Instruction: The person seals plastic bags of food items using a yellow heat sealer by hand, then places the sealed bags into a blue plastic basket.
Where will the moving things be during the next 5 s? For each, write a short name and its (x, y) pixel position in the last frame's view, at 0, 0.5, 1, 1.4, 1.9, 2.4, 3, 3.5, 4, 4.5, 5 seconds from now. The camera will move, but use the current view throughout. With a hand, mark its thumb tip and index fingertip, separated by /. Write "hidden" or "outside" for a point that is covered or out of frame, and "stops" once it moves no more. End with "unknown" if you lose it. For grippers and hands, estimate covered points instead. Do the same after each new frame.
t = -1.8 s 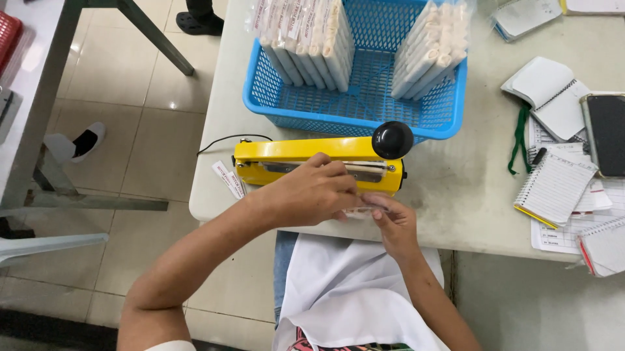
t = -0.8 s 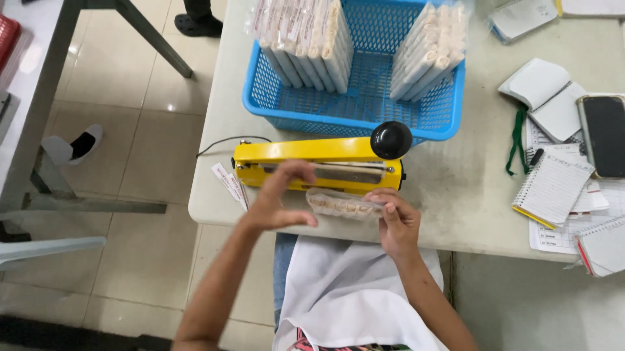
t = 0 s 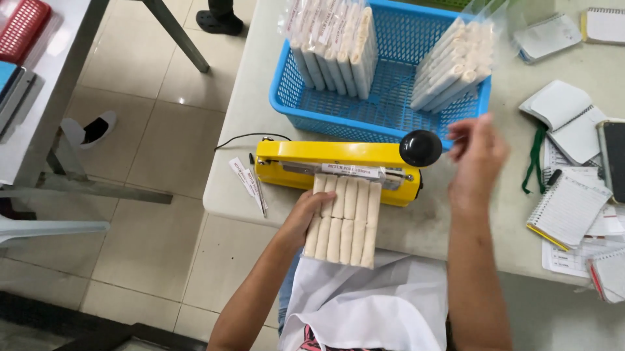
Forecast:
plastic bag of white rolls: (345, 216) (345, 221) (343, 222) (343, 215) (388, 248) (382, 139) (377, 54) stops
plastic bag of white rolls: (436, 66) (436, 66) (436, 66) (436, 66) (436, 66) (436, 66) (447, 64) (445, 44) (407, 242) (364, 234) (369, 237)
left hand: (337, 192)/(339, 190) (340, 194)/(344, 194) (342, 196)/(345, 193) (342, 190)/(343, 191) (399, 273)/(410, 235) unknown
right hand: (472, 118)/(443, 127) (391, 143)/(399, 128) (408, 149)/(405, 125) (404, 148)/(397, 128) (447, 252)/(433, 243) (511, 174)/(511, 149) (398, 192)/(424, 145) (475, 181)/(502, 150) (419, 259)/(422, 243) (378, 249)/(381, 225) (392, 242)/(390, 232)

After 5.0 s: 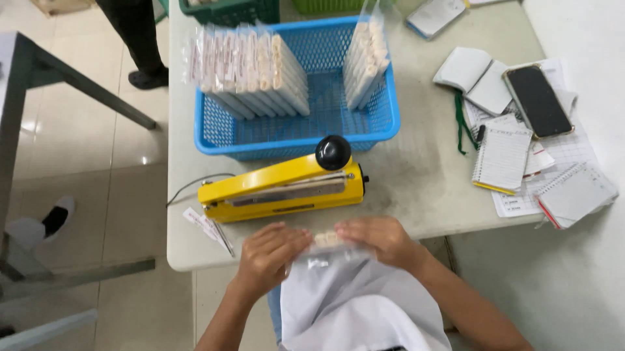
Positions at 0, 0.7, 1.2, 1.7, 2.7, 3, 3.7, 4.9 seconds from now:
plastic bag of white rolls: (327, 248) (355, 262) (299, 227) (299, 231) (301, 230) (301, 235) (303, 228) (323, 231)
white printed paper label: (209, 228) (209, 228) (209, 228) (209, 228) (209, 228) (209, 228) (209, 228) (192, 222)
left hand: (306, 248)/(310, 244) (338, 277)/(346, 252) (288, 244)/(289, 220) (287, 239)/(289, 216) (287, 243)/(290, 220) (287, 241)/(290, 221) (290, 239)/(294, 216) (208, 231)/(203, 221)
right hand: (344, 247)/(338, 238) (374, 208)/(368, 213) (346, 156)/(354, 153) (312, 149)/(327, 158) (328, 155)/(337, 168) (329, 153)/(336, 168) (323, 158)/(330, 157) (345, 224)/(342, 221)

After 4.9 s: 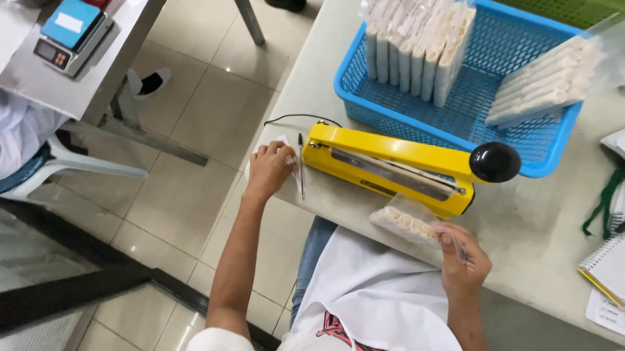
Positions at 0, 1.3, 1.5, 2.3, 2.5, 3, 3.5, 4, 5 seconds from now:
plastic bag of white rolls: (410, 224) (422, 232) (421, 232) (426, 241) (426, 242) (431, 244) (429, 242) (425, 235) (414, 232)
white printed paper label: (285, 148) (441, 233) (441, 233) (441, 241) (440, 239) (452, 241) (441, 238) (436, 233) (425, 204)
left hand: (294, 164)/(293, 152) (433, 214)/(442, 219) (436, 215)/(444, 220) (438, 235)/(445, 233) (433, 232)/(438, 235) (442, 234)/(452, 238) (433, 238)/(441, 232) (425, 225)/(440, 225) (407, 238)/(408, 223)
right hand: (443, 232)/(437, 226) (437, 241)/(432, 233) (434, 242)/(431, 233) (433, 240)/(431, 233) (431, 239)/(431, 231) (439, 238)/(436, 229) (441, 240)/(436, 229) (452, 241)/(437, 229) (467, 211)/(449, 211)

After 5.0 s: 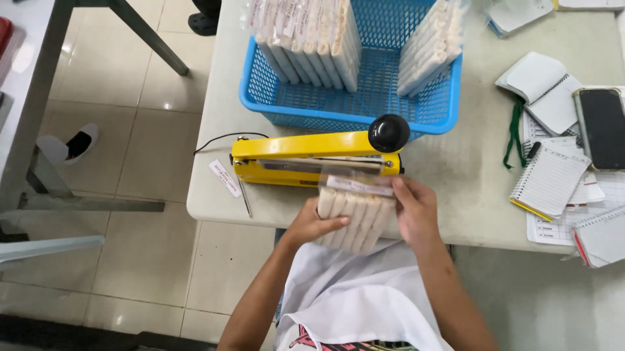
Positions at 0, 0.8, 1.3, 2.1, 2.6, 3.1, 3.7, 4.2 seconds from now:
plastic bag of white rolls: (356, 214) (332, 210) (332, 210) (329, 206) (377, 238) (404, 6) (359, 40) (359, 40)
plastic bag of white rolls: hidden hidden hidden hidden hidden (451, 46) (451, 46) (454, 78)
white printed paper label: (358, 185) (329, 163) (329, 164) (328, 164) hidden hidden hidden hidden
left hand: (350, 222)/(348, 208) (323, 199)/(323, 189) (324, 199)/(322, 189) (321, 189)/(319, 179) (377, 261)/(379, 233) outside (444, 45)/(423, 39) outside
right hand: (393, 181)/(380, 186) (350, 113)/(369, 124) (374, 128)/(383, 146) (373, 118)/(375, 135) (395, 244)/(389, 236) (486, 209)/(486, 204) (459, 200)/(464, 197) (457, 200)/(464, 197)

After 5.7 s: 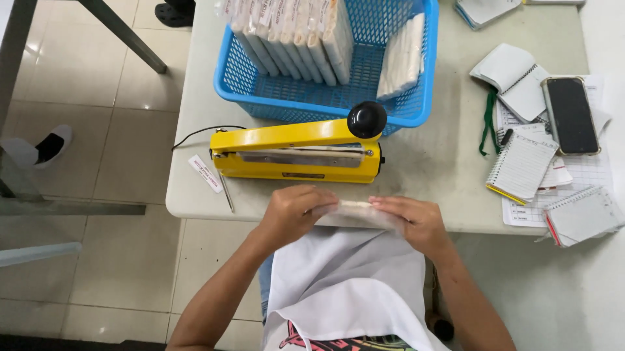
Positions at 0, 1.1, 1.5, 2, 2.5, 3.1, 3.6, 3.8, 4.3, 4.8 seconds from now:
plastic bag of white rolls: (357, 213) (317, 199) (305, 195) (304, 197) (302, 198) (304, 198) (333, 207) (332, 201) (333, 198) (334, 195)
white printed paper label: (205, 174) (205, 174) (205, 174) (205, 174) (205, 174) (205, 174) (205, 174) (205, 174) (205, 181) (204, 189)
left hand: (335, 206)/(338, 203) (300, 221)/(303, 197) (290, 211)/(291, 187) (290, 210)/(293, 186) (293, 212)/(294, 189) (294, 218)/(297, 190) (314, 233)/(315, 200) (253, 197)/(251, 179) (197, 179)/(200, 167) (192, 191)/(192, 182)
right hand: (378, 214)/(372, 204) (358, 138)/(359, 135) (388, 128)/(385, 125) (364, 125)/(372, 135) (363, 128)/(363, 144) (364, 122)/(360, 120) (360, 206)/(356, 198) (353, 205)/(349, 198) (351, 203)/(348, 197) (352, 200)/(349, 194)

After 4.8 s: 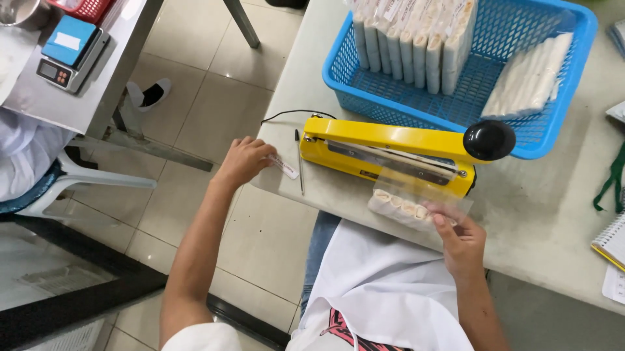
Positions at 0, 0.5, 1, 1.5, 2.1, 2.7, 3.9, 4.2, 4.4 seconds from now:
plastic bag of white rolls: (410, 205) (411, 206) (410, 203) (403, 206) (411, 215) (409, 216) (424, 224) (432, 225) (430, 223)
white printed paper label: hidden hidden hidden hidden (432, 225) (431, 226) (443, 221) stops
left hand: (272, 164)/(274, 155) (262, 163)/(252, 156) (263, 161)/(260, 158) (313, 175)/(321, 181) (406, 197)/(416, 203) (408, 195)/(422, 199) (429, 223)/(434, 214) (424, 224)/(436, 224) (410, 219)/(422, 215)
right hand: (434, 215)/(432, 208) (437, 214)/(435, 206) (440, 208)/(436, 201) (427, 220)/(429, 211) (425, 229)/(423, 222) (424, 230)/(423, 224) (423, 226)/(423, 217) (425, 226)/(426, 217) (430, 229)/(426, 212)

